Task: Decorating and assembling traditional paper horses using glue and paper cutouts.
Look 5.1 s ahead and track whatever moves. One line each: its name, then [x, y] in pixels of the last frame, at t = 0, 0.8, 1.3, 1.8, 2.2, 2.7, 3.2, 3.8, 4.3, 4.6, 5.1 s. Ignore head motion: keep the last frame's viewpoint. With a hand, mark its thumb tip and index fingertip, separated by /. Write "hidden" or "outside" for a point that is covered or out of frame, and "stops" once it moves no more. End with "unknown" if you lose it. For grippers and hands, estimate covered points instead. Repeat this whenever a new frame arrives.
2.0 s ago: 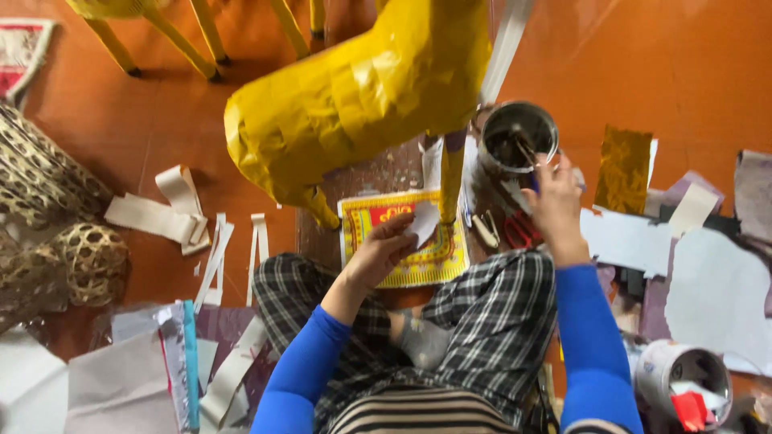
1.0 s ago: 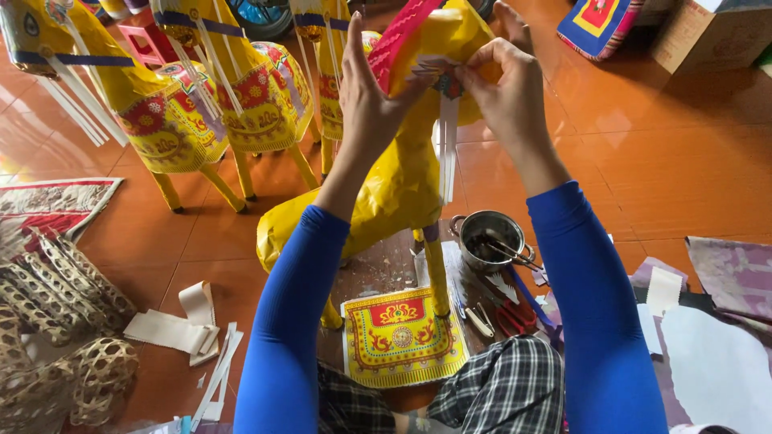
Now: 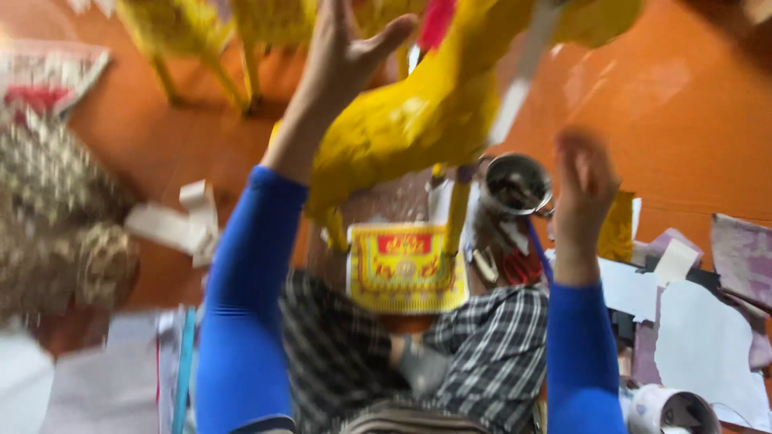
small purple paper cutout: hidden hidden hidden hidden [612, 319] [621, 317] [660, 333] [414, 270] [411, 250] [418, 253] [417, 252]
left hand: [383, 47]/outside [200, 362]/[195, 370] [234, 344]/[230, 344] [362, 278]/[361, 279] [377, 283]/[373, 284] [381, 282]/[376, 283] [382, 278]/[378, 279] [410, 276]/[411, 266] [399, 248]/[396, 236] [422, 267]/[419, 243] [426, 273]/[422, 245]
right hand: [563, 151]/[559, 144] [528, 276]/[527, 277] [529, 282]/[528, 269] [613, 326]/[616, 319] [606, 325]/[614, 327] [611, 330]/[612, 333] [646, 340]/[642, 339] [425, 280]/[426, 265] [419, 279]/[420, 272] [421, 279]/[423, 276] [412, 305]/[416, 280]

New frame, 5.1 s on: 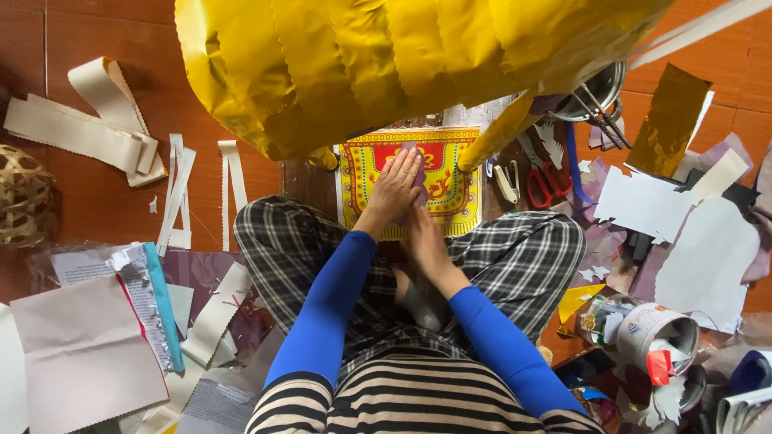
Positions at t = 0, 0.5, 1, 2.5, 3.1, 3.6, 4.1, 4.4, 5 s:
yellow and red printed saddle paper: [413, 183] [413, 183] [416, 182] [429, 225] [397, 233] [422, 168] [419, 145] stops
small purple paper cutout: [417, 178] [419, 163] stops
left hand: [422, 188]/[418, 154] [379, 201]/[375, 194] [373, 209]/[372, 210] [366, 179]/[358, 160] [348, 216]/[355, 207] [254, 148]/[261, 137] [264, 153]/[256, 152] [259, 144]/[229, 133] [428, 96]/outside
right hand: [408, 233]/[412, 205] [420, 206]/[419, 183] [387, 255]/[385, 241] [398, 301]/[386, 295] [448, 234]/[438, 217] [580, 143]/[576, 130] [574, 122]/[580, 124] [573, 118]/[583, 115] [567, 111]/[581, 115]

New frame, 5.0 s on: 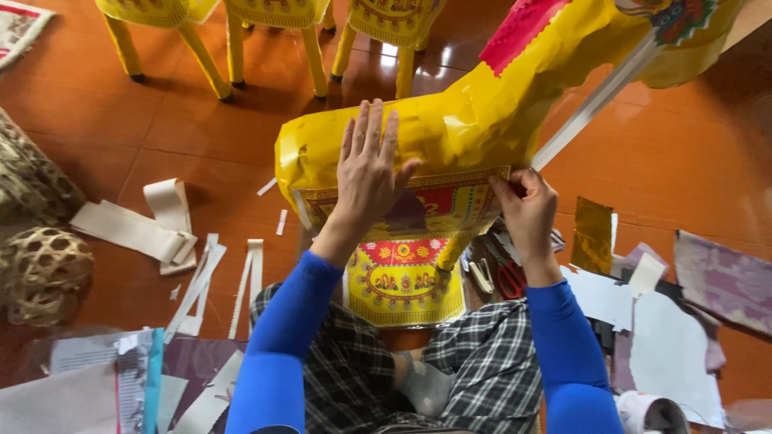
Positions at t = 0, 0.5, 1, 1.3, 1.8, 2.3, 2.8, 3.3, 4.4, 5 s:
yellow paper horse: [428, 142] [428, 142] [428, 142] [420, 149] [389, 160] [407, 147] stops
fringed paper tail strip, yellow with white back: [251, 275] [251, 275] [251, 275] [251, 276] [251, 279] [250, 281] [285, 282] [323, 283] [391, 280] [404, 284]
thin dark glue stick: hidden hidden hidden hidden hidden hidden hidden [513, 210] [467, 296] [441, 306]
left hand: [414, 158]/[384, 113] [404, 146]/[380, 117] [403, 160]/[383, 105] [315, 191]/[283, 135] [273, 205]/[226, 163] [241, 261]/[232, 267] [282, 254]/[281, 248] [359, 287]/[362, 283] [388, 280]/[395, 262] [400, 290]/[406, 264]
right hand: [492, 179]/[501, 184] [486, 188]/[497, 183] [490, 195]/[489, 174] [421, 200]/[419, 186] [431, 204]/[419, 187] [422, 319]/[420, 308] [522, 239]/[523, 236] [528, 224]/[529, 224] [496, 337]/[487, 327] [471, 348]/[463, 336]

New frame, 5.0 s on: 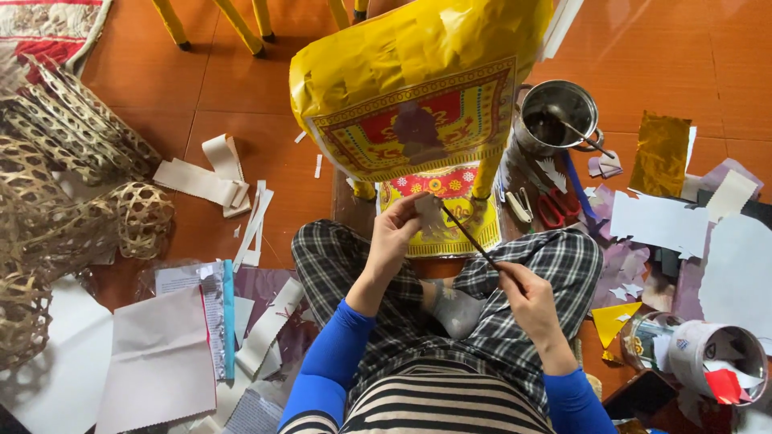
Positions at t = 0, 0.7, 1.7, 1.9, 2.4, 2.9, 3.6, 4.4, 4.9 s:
yellow paper horse: [428, 54] [428, 54] [461, 71] [480, 78] [504, 75] [490, 49] [498, 66] [509, 72] [480, 96]
fringed paper tail strip, yellow with white back: [428, 215] [374, 217] [276, 223] [288, 167] [417, 191] [369, 125] [362, 138] hidden hidden
thin dark glue stick: [468, 235] [541, 144] stops
left hand: [421, 219]/[427, 192] [369, 224]/[371, 204] [267, 223]/[261, 213] [305, 181]/[299, 167] [443, 143]/[438, 110] [504, 148]/[472, 94] [469, 118]/[456, 99] [400, 223]/[394, 192] [383, 228]/[375, 204]
right hand: [499, 276]/[491, 265] [560, 179]/[557, 172] [374, 217]/[372, 214] [394, 224]/[389, 216] [438, 229]/[436, 206] [507, 172]/[463, 160] [444, 225]/[437, 212] [400, 222]/[398, 206] [487, 196]/[505, 171]

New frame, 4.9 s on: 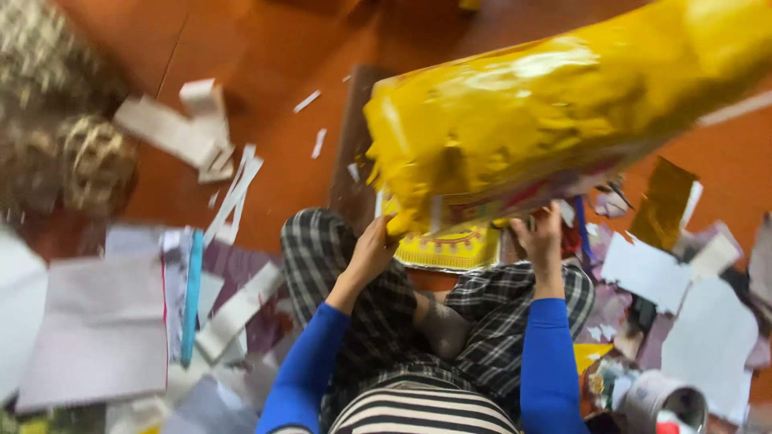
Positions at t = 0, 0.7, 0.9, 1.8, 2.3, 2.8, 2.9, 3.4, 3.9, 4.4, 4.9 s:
yellow paper horse: [543, 121] [469, 56] [459, 59] [432, 63] stops
white-backed patterned paper cutout: [645, 274] [645, 274] [645, 274] [645, 274] [632, 264] [584, 255] [529, 254] [477, 284] [455, 240] [452, 237] [431, 238]
left hand: [395, 240]/[390, 214] [371, 188]/[369, 167] [367, 179]/[366, 163] [372, 218]/[372, 211] [399, 256]/[397, 250] [453, 265]/[459, 255] [471, 268]/[477, 253] [461, 282]/[466, 275] [444, 246]/[446, 231] [440, 242]/[442, 227] [421, 233]/[426, 223]
right hand: [510, 218]/[533, 194] [515, 193]/[550, 174] [506, 194]/[537, 177] [600, 273]/[599, 270] [627, 274]/[616, 272] [590, 289]/[583, 280] [548, 298]/[542, 282] [543, 278]/[535, 270] [512, 291]/[506, 270] [498, 285]/[495, 283] [578, 297]/[583, 294]

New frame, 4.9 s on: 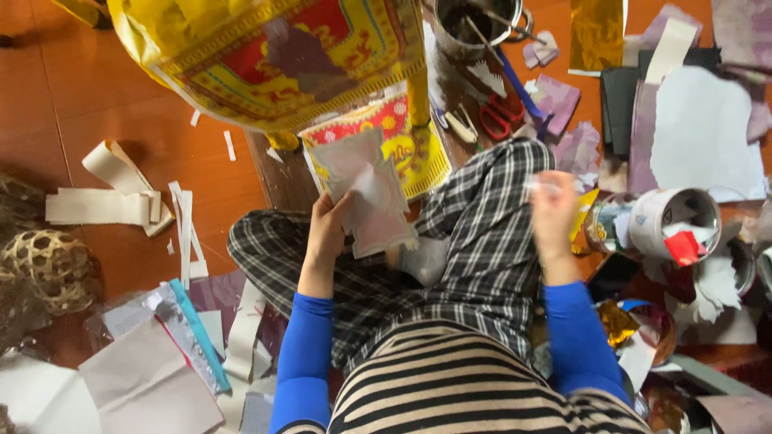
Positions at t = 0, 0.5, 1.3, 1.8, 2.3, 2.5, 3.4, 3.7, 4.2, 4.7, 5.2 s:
thin dark glue stick: [482, 39] [482, 39] [481, 12] hidden hidden hidden [335, 166] [322, 163] [334, 177] [338, 189] [353, 213]
thin dark glue stick: [509, 25] [509, 25] [489, 12] hidden hidden hidden [347, 161] [334, 158] [346, 172] [349, 185] [363, 211]
white-backed patterned paper cutout: [364, 193] [355, 175] [356, 158] [360, 162] [357, 166] [357, 167] [328, 168] [323, 164] [325, 166] [322, 169] [320, 163]
left hand: [349, 193]/[352, 180] [352, 186]/[354, 169] [349, 179]/[354, 172] [350, 178]/[355, 173] [350, 184]/[350, 174] [348, 179]/[350, 171] [349, 178]/[351, 175] [353, 181]/[359, 178] [351, 180]/[355, 178] [342, 178]/[349, 175] [332, 178]/[344, 171]
right hand: [533, 186]/[537, 179] [575, 145]/[577, 147] [492, 44]/[496, 17] [511, 20]/[513, 21] [486, 21]/[500, 27] [487, 31]/[488, 36] [372, 197]/[359, 171] [369, 193]/[346, 166] [372, 199]/[362, 176] [380, 216]/[369, 189] [392, 244]/[383, 220]

